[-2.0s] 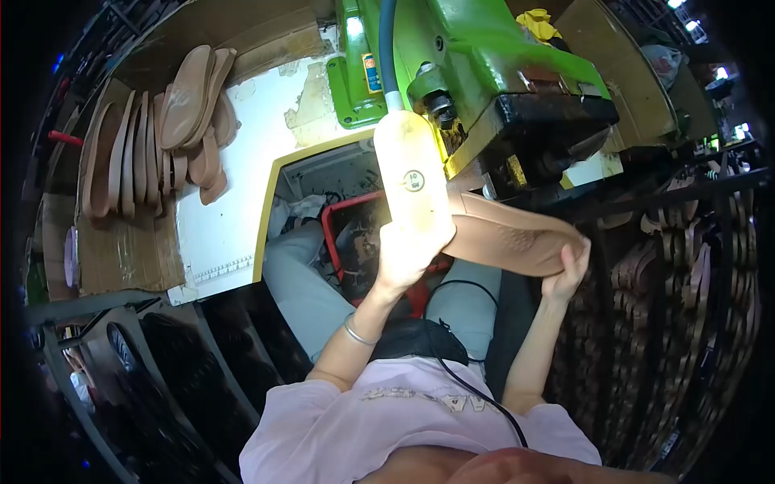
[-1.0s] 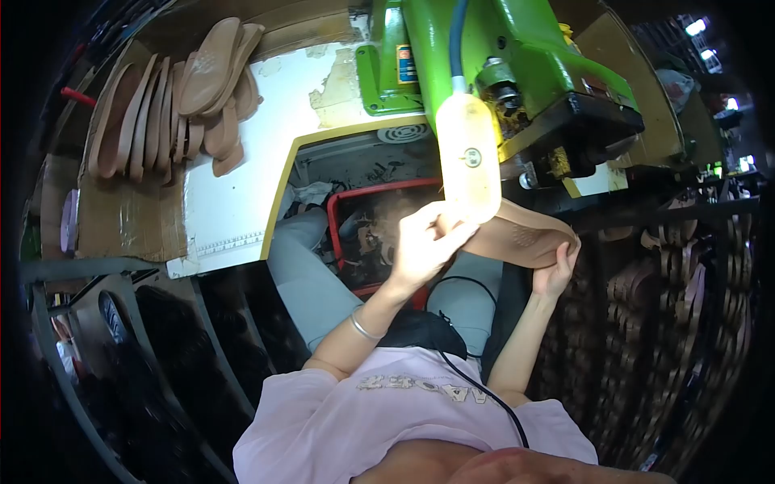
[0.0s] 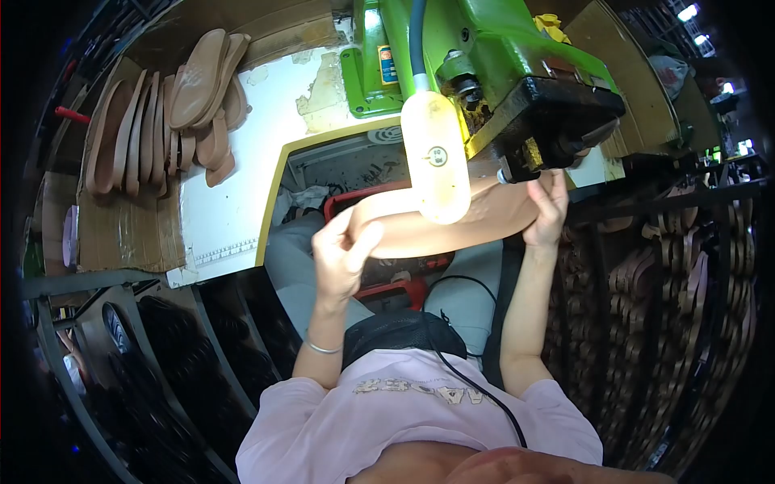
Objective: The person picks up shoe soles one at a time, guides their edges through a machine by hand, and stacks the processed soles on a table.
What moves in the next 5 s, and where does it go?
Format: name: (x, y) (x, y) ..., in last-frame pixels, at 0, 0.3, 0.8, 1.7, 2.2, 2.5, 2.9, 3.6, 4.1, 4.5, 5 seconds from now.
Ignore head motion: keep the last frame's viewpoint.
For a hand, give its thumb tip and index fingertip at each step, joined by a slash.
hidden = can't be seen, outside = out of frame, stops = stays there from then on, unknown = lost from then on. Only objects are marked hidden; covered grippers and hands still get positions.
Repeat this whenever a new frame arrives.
tan shoe sole: (443, 225) (393, 236) (449, 252) (453, 223) (404, 244) (447, 255) (482, 244) (642, 142) (604, 134) (618, 129) (613, 162)
left hand: (380, 229)/(376, 204) (317, 256)/(303, 227) (458, 218)/(452, 197) (374, 235)/(366, 211) (364, 293)/(353, 279) (434, 269)/(427, 244) (452, 235)/(442, 209) (360, 223)/(358, 210) (212, 105)/(185, 93) (223, 106)/(199, 94) (183, 121)/(178, 114)
right hand: (533, 179)/(539, 165) (467, 200)/(480, 182) (463, 215)/(482, 201) (523, 194)/(525, 180) (428, 211)/(460, 182) (437, 220)/(479, 209) (459, 207)/(492, 203) (634, 189)/(641, 186) (603, 156)/(607, 159) (618, 156)/(619, 153) (596, 175)/(607, 185)

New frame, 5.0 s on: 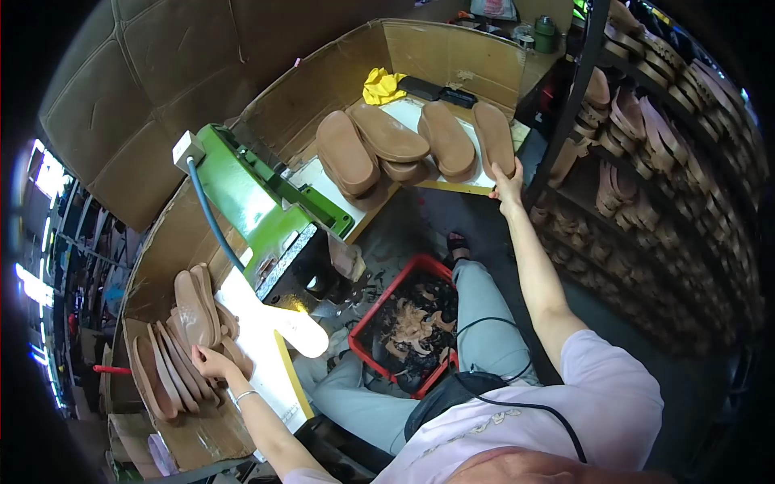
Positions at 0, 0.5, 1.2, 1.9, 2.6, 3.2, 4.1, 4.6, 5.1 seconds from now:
tan shoe sole: (494, 140) (469, 154) stops
tan shoe sole: (194, 313) (334, 375) (424, 330) (438, 306) (386, 328) (412, 322) (422, 289) (372, 351) (422, 338)
left hand: (199, 349)/(192, 346) (376, 396)/(353, 380) (390, 313)/(387, 308) (383, 324)/(382, 317) (341, 373)/(327, 360) (390, 317)/(376, 298) (362, 333)/(353, 321) (326, 390)/(319, 384) (446, 370)/(437, 357)
right hand: (493, 163)/(513, 157) (401, 352)/(385, 325) (443, 384)/(432, 366) (498, 315)/(496, 299) (419, 272)/(418, 259) (393, 303)/(400, 282) (438, 227)/(435, 219) (380, 311)/(383, 290) (368, 325)/(384, 295)

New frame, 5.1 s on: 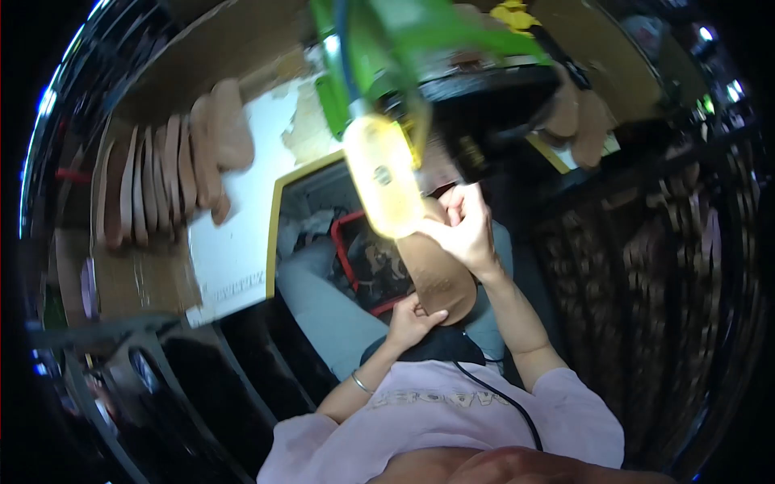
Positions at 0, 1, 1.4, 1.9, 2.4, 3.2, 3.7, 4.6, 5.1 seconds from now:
tan shoe sole: (434, 266) (432, 266) (430, 270) (398, 242) hidden hidden hidden hidden hidden
tan shoe sole: (231, 125) (231, 125) (231, 125) (213, 132) (326, 204) (439, 262) (480, 242) (485, 235) (462, 217)
left hand: (443, 313)/(440, 294) (424, 228)/(423, 215) (423, 228)/(422, 225) (251, 143)/(226, 140) (366, 260)/(342, 228) (448, 222)/(437, 214) (438, 237)/(431, 212) (433, 234)/(427, 210) (404, 237)/(395, 212)
right hand: (412, 226)/(449, 202) (443, 228)/(471, 205) (442, 229)/(469, 206) (467, 259)/(478, 240) (399, 264)/(393, 233) (429, 319)/(424, 289) (526, 272)/(532, 255) (547, 249)/(553, 243) (534, 168)/(539, 151)

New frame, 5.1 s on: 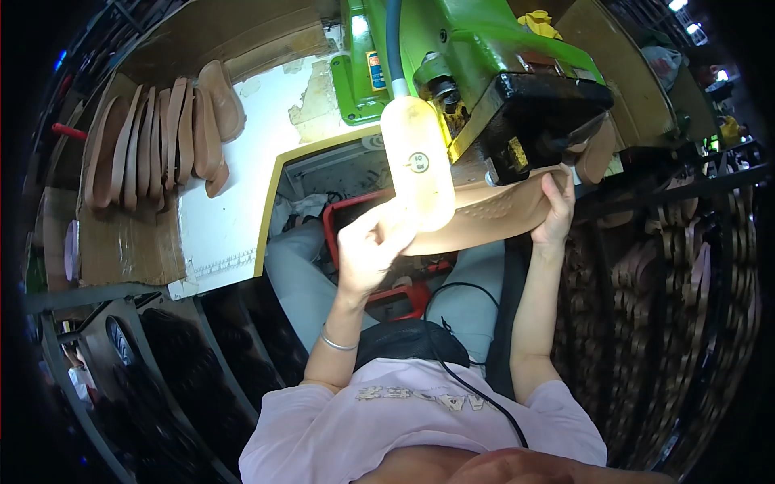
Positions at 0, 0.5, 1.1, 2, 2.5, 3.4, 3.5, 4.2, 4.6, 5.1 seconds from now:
tan shoe sole: (477, 218) (482, 245) (498, 248) (397, 238) (430, 263) (498, 230) (492, 224) (391, 254) (443, 263) (627, 197)
left hand: (411, 230)/(404, 204) (459, 229)/(453, 208) (438, 224)/(442, 208) (319, 259)/(308, 229) (433, 231)/(427, 211) (438, 235)/(430, 215) (430, 238)/(422, 214) (333, 294)/(323, 283) (432, 313)/(426, 298) (215, 152)/(180, 155)
right hand: (546, 178)/(552, 163) (524, 275)/(523, 260) (558, 276)/(565, 269) (466, 198)/(480, 179) (439, 209)/(459, 192) (558, 239)/(557, 225) (557, 214)/(556, 201) (430, 222)/(457, 199) (428, 231)/(452, 198) (674, 229)/(676, 224)

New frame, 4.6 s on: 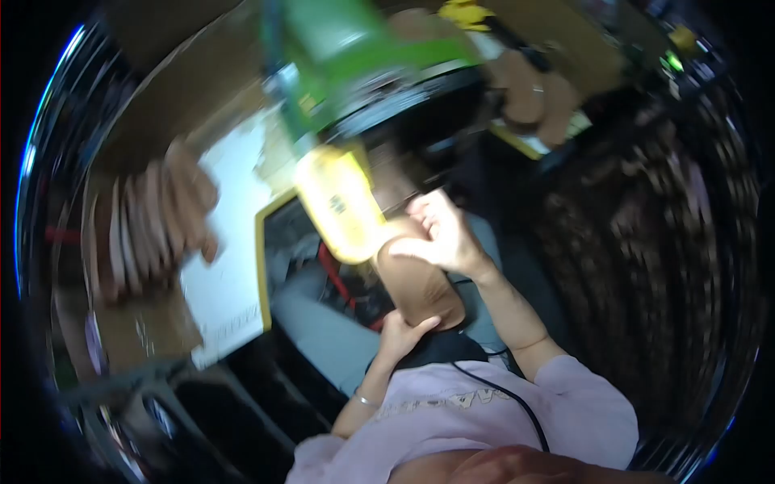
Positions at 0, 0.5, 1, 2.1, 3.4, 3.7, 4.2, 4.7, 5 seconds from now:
tan shoe sole: (419, 275) (597, 150) (564, 112) stops
tan shoe sole: (207, 240) (207, 240) hidden (402, 293) (472, 235) (467, 226) (460, 242) (467, 206) (457, 230)
left hand: (435, 320)/(427, 307) (199, 224)/(170, 235) (190, 225)/(175, 233) (365, 330)/(324, 278) (422, 237)/(403, 215) (430, 231)/(409, 213) (412, 240)/(399, 217) (423, 238)/(396, 209) (414, 236)/(403, 220)
right hand: (401, 247)/(416, 210) (654, 165)/(655, 160) (556, 78)/(579, 83) (457, 269)/(448, 243) (540, 243)/(546, 231) (532, 233)/(538, 220) (530, 253)/(539, 243) (545, 158)/(545, 146) (519, 229)/(519, 219)

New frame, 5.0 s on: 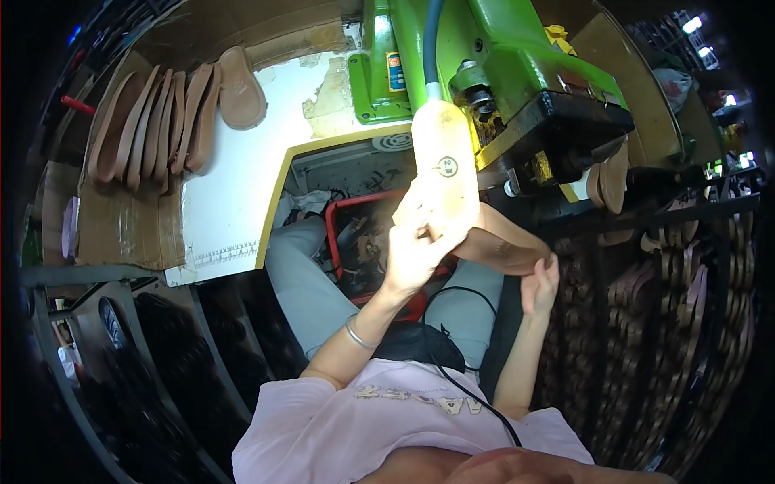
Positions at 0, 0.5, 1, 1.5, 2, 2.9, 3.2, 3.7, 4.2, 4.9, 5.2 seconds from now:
tan shoe sole: (494, 238) (480, 261) (481, 259) (480, 260) (503, 248) (402, 256) (435, 265) (473, 256) (452, 235) (422, 263) (561, 249)
left hand: (454, 229)/(448, 210) (442, 227)/(440, 212) (454, 224)/(452, 209) (447, 229)/(443, 211) (440, 235)/(436, 217) (345, 294)/(337, 272) (444, 236)/(440, 215) (442, 233)/(433, 206) (385, 240)/(377, 212) (411, 314)/(405, 294) (324, 187)/(314, 168)
right hand: (540, 259)/(542, 250) (519, 311)/(524, 303) (514, 313)/(520, 305) (515, 305)/(521, 296) (570, 269)/(575, 262) (451, 213)/(467, 196) (456, 208)/(481, 195) (506, 307)/(504, 295) (530, 206)/(529, 190) (427, 219)/(455, 195) (619, 230)/(623, 222)

